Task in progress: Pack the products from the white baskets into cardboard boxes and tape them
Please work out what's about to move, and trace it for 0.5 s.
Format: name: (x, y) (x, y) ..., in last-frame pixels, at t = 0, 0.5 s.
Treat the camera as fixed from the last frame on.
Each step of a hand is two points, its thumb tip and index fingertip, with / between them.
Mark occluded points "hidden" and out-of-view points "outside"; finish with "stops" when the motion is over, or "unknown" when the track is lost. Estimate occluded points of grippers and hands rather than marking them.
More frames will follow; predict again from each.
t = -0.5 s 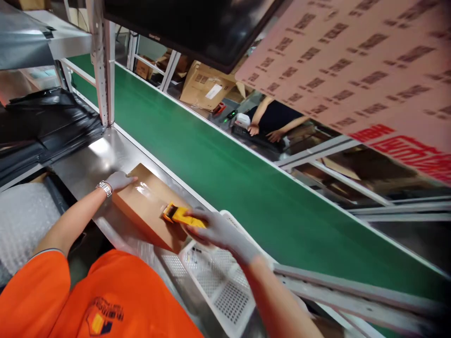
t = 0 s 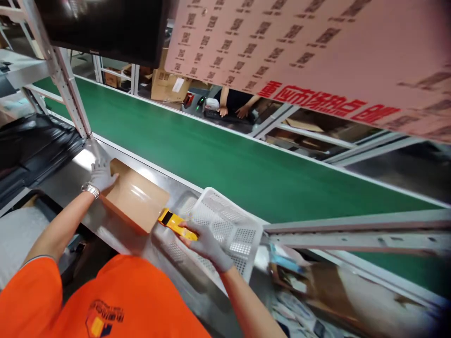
brown cardboard box: (134, 196) (118, 186)
yellow tape dispenser: (177, 225) (156, 234)
left hand: (120, 174)/(110, 164) (144, 193)/(138, 173)
right hand: (181, 237)/(178, 228) (158, 247)/(156, 238)

